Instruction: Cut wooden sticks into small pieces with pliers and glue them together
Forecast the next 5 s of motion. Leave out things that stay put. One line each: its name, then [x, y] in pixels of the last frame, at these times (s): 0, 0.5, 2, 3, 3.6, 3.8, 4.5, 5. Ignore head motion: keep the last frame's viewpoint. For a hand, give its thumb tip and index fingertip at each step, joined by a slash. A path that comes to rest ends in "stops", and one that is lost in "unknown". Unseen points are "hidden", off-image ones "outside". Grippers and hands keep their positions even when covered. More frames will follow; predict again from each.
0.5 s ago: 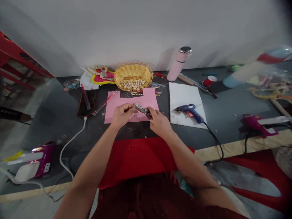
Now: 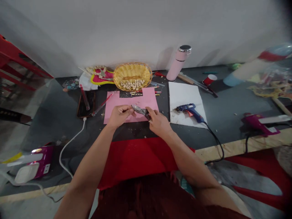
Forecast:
right hand: [151, 119]/[146, 108] [152, 119]/[148, 106] [148, 119]/[147, 114] [151, 120]/[148, 111] [150, 120]/[148, 105] [149, 119]/[149, 108] [152, 118]/[151, 109] [151, 119]/[149, 113]

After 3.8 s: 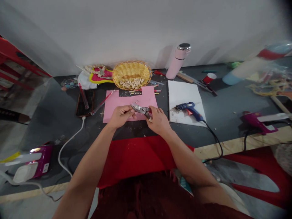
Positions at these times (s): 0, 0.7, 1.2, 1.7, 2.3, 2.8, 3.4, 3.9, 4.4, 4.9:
left hand: [136, 110]/[136, 116] [135, 108]/[138, 110] [135, 110]/[135, 116] [136, 111]/[136, 116] [136, 111]/[137, 115] [135, 109]/[138, 112] [137, 111]/[137, 114] stops
right hand: [149, 118]/[148, 106] [151, 116]/[150, 108] [151, 118]/[149, 111] [150, 118]/[149, 107] [151, 118]/[149, 113] [151, 117]/[150, 105] [151, 118]/[148, 110] [151, 117]/[149, 105] [151, 118]/[148, 111] [152, 117]/[149, 106]

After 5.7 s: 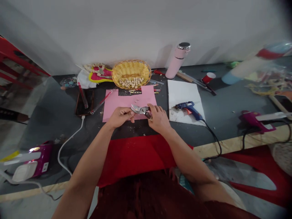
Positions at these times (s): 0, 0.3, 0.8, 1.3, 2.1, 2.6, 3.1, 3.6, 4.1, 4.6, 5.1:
left hand: [136, 112]/[136, 117] [136, 111]/[136, 115] [136, 111]/[138, 114] [137, 111]/[137, 113] [137, 110]/[136, 110] [137, 111]/[137, 115] [136, 111]/[136, 116] [136, 109]/[137, 114] [136, 110]/[137, 113] [137, 110]/[139, 113] [136, 111]/[139, 114]
right hand: [151, 117]/[148, 105] [150, 117]/[148, 109] [151, 117]/[150, 103] [152, 118]/[148, 109] [151, 117]/[148, 108] [152, 117]/[149, 107] [149, 119]/[147, 112] [147, 119]/[146, 112] [151, 117]/[148, 107] [149, 117]/[148, 109] [152, 116]/[148, 106]

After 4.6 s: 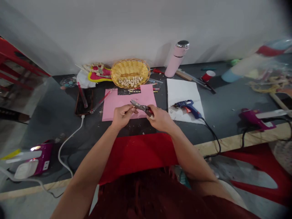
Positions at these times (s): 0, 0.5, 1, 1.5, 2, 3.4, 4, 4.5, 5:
metal cutting pliers with red handles: [144, 108] [144, 109] [144, 110] [144, 111] [145, 109] [145, 123] [138, 126] stops
thin wooden stick: [130, 109] [128, 110] [129, 109] [130, 108] [129, 106] [117, 110] [128, 114] [126, 112] [126, 115]
left hand: [135, 108]/[137, 112] [135, 110]/[138, 113] [136, 109]/[137, 114] [136, 108]/[137, 114] [132, 104]/[134, 108] [121, 111]/[121, 110] [130, 115]/[131, 114] [127, 115]/[128, 114] [127, 117]/[128, 115]
right hand: [148, 115]/[147, 108] [151, 115]/[147, 104] [148, 117]/[146, 111] [147, 119]/[146, 114] [146, 116]/[146, 110] [135, 126]/[130, 124] [140, 123]/[133, 119] [158, 114]/[151, 107] [168, 120]/[167, 118]

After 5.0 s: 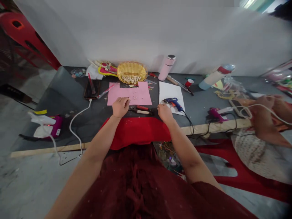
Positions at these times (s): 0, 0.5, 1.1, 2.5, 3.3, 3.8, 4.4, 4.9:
right hand: [158, 108]/[157, 107] [137, 98]/[137, 98] [133, 100]/[132, 100] stops

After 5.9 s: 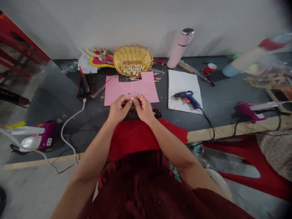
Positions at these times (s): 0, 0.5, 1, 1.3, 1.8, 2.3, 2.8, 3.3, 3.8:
metal cutting pliers with red handles: [137, 114] [137, 114] [137, 114] [137, 114] [135, 113] [144, 90] [132, 96] [135, 96] [136, 98]
thin wooden stick: [130, 100] [130, 99] [120, 95] [120, 96] [117, 95] [110, 91] [116, 91] [119, 95] [121, 97]
left hand: [132, 102]/[131, 103] [131, 101]/[131, 102] [121, 97]/[122, 99] [121, 97]/[122, 99] [119, 96]/[120, 97] [112, 92]/[114, 93] [117, 91]/[119, 93] [123, 94]/[124, 96] [125, 97]/[126, 101]
right hand: [134, 99]/[134, 102] [134, 99]/[135, 101] [139, 94]/[139, 95] [139, 91]/[138, 92] [141, 115]/[143, 111] [141, 97]/[142, 95] [143, 108]/[137, 102] [142, 108]/[138, 102] [142, 108]/[140, 96]

